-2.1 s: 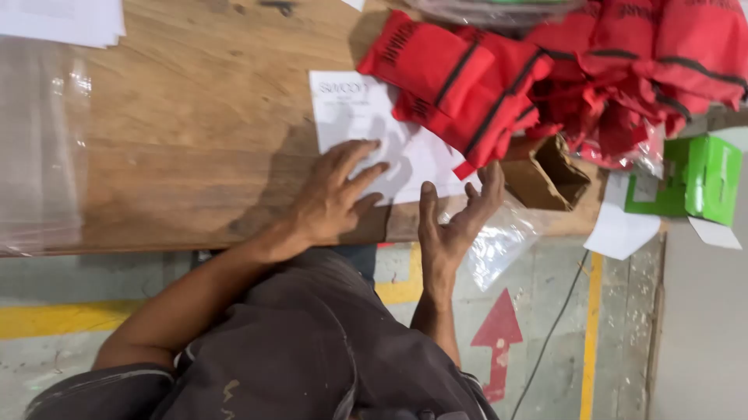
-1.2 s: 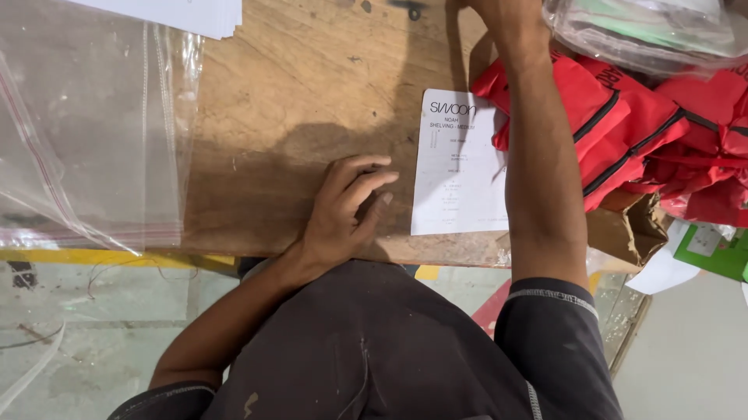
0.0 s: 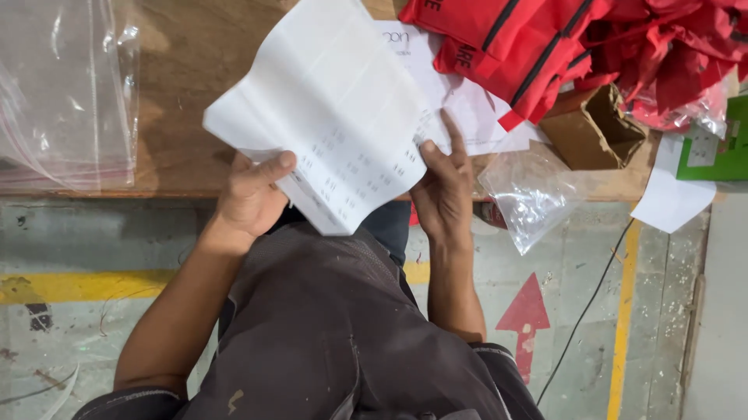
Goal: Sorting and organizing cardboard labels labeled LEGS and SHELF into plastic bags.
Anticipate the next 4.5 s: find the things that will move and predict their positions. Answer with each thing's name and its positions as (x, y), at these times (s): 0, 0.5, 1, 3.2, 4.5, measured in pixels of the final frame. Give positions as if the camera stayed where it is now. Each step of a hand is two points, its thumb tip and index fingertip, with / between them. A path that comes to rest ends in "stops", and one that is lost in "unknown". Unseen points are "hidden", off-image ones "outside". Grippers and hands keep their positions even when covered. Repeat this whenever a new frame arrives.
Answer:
white code-label sheets: (321, 117) (298, 113) (319, 115) hidden outside
left hand: (291, 156)/(301, 129) (248, 123)/(274, 109) (276, 173)/(272, 92) (308, 112)/(305, 91) (296, 90)/(284, 32)
right hand: (429, 147)/(447, 111) (362, 191)/(335, 166) (383, 166)/(389, 128) outside outside

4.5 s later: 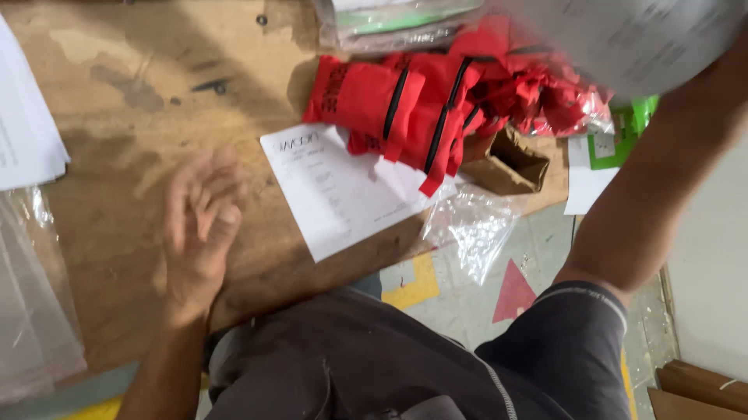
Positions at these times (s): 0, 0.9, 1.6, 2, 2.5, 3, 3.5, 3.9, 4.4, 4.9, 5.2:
white code-label sheets: (625, 35) (209, 179) (203, 175) (186, 238) (195, 279) stops
stack of partly peeled LEGS label sheets: hidden hidden hidden (215, 180) (240, 193) (238, 199) (260, 182) (250, 180) (250, 173) (246, 177) (253, 172)
left hand: (230, 213)/(209, 159) (194, 218)/(97, 201) (201, 211)/(125, 185) (189, 221)/(170, 198) (199, 227)/(196, 231) (195, 225)/(197, 234) (194, 227)/(190, 232) (193, 236)/(153, 210) (218, 251)/(226, 232) stops
right hand: (669, 50)/(698, 55) (339, 109)/(339, 84) (323, 56)/(328, 37) (237, 251)/(213, 216) (299, 185)/(309, 129) (260, 226)/(266, 158) (315, 159)/(311, 138) (320, 164)/(338, 127) (309, 143)/(323, 112) (290, 162)/(250, 102) (303, 138)/(275, 111)

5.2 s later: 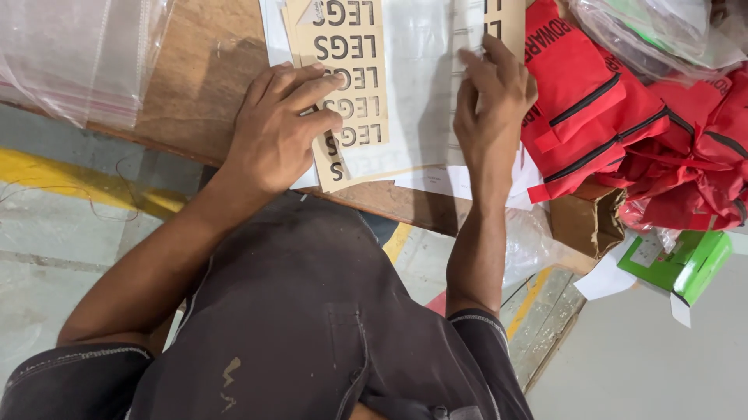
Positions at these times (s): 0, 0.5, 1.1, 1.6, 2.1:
stack of partly peeled LEGS label sheets: (403, 87) (410, 87) (414, 92) (453, 118) (434, 165)
left hand: (316, 129)/(333, 127) (316, 130)/(338, 125) (319, 134)/(336, 125) (368, 101)/outside (360, 128)/(382, 106)
right hand: (463, 91)/(471, 48) (438, 94)/(505, 31) (496, 84)/(520, 45) (540, 135)/(553, 105) (506, 163)/(515, 148)

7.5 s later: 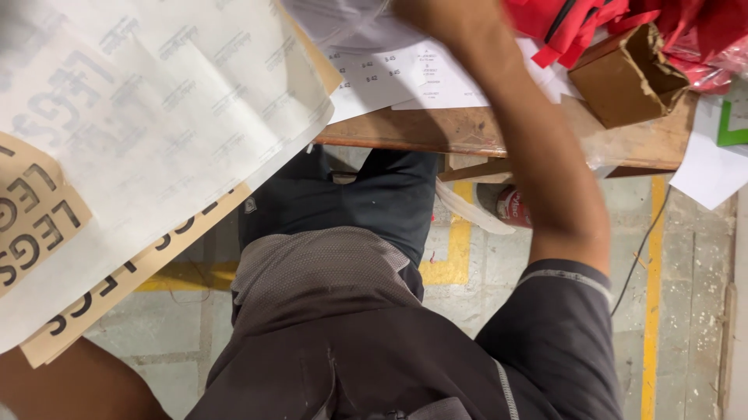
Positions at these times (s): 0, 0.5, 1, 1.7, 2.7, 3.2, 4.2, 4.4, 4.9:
stack of partly peeled LEGS label sheets: hidden hidden (168, 19) outside outside outside (210, 68) (212, 65) (222, 71)
brown LEGS label sheet: hidden hidden hidden hidden hidden hidden (318, 105) (332, 111) (281, 43)

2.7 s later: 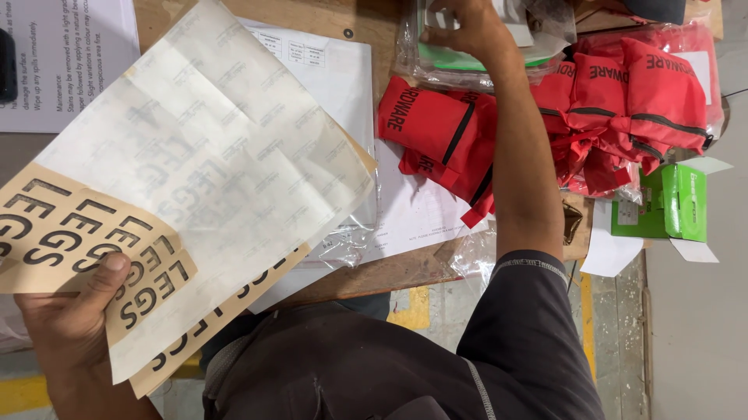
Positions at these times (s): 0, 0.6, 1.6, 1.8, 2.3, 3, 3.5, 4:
stack of partly peeled LEGS label sheets: (193, 198) (191, 197) (208, 239) (210, 238) (219, 241) (212, 247) (208, 245) (198, 249)
half-peeled SHELF label sheet: hidden hidden (294, 174) (297, 170) (340, 145) (313, 160) (436, 95) (371, 95)
brown LEGS label sheet: hidden hidden (306, 260) (316, 256) (267, 199) (361, 219) (281, 183) (279, 180)
left hand: (120, 254)/(100, 238) (125, 253)/(108, 246) (192, 236)/(158, 212) (195, 238)/(160, 212) (190, 242)/(145, 209) (191, 241)/(149, 210) (174, 243)/(127, 208) (166, 253)/(129, 227)
right hand: (427, 31)/(434, 16) (456, 16)/(452, 12) (313, 183)/(329, 147) (316, 138)/(346, 96) (385, 122)/(392, 116) (349, 135)/(354, 137) (484, 89)/(489, 97) (372, 129)/(400, 96)

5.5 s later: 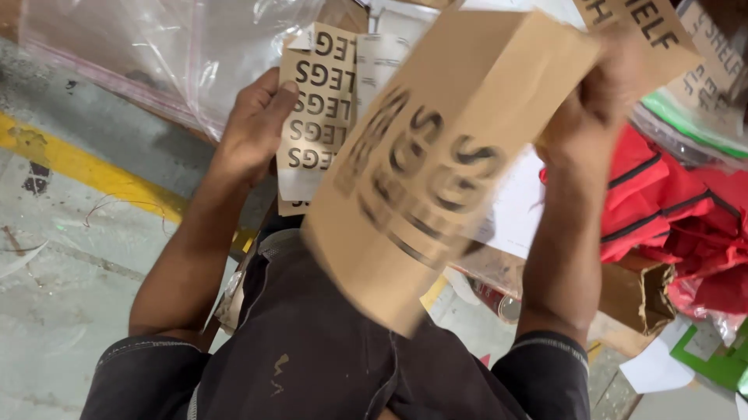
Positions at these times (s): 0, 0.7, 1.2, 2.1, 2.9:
stack of partly peeled LEGS label sheets: (333, 99) (430, 185) (307, 114) (306, 172) (306, 185)
brown LEGS label sheet: (438, 169) (237, 187) (402, 171) (394, 150) (387, 155)
left hand: (295, 84)/(315, 82) (312, 56)/(335, 59) (320, 72)/(333, 76) (348, 120)/(343, 84) (343, 103)/(341, 89)
right hand: (519, 88)/(509, 70) (314, 30)/(302, 29) (443, 101)/(441, 100) (453, 103)/(466, 90) (414, 93)/(432, 71)

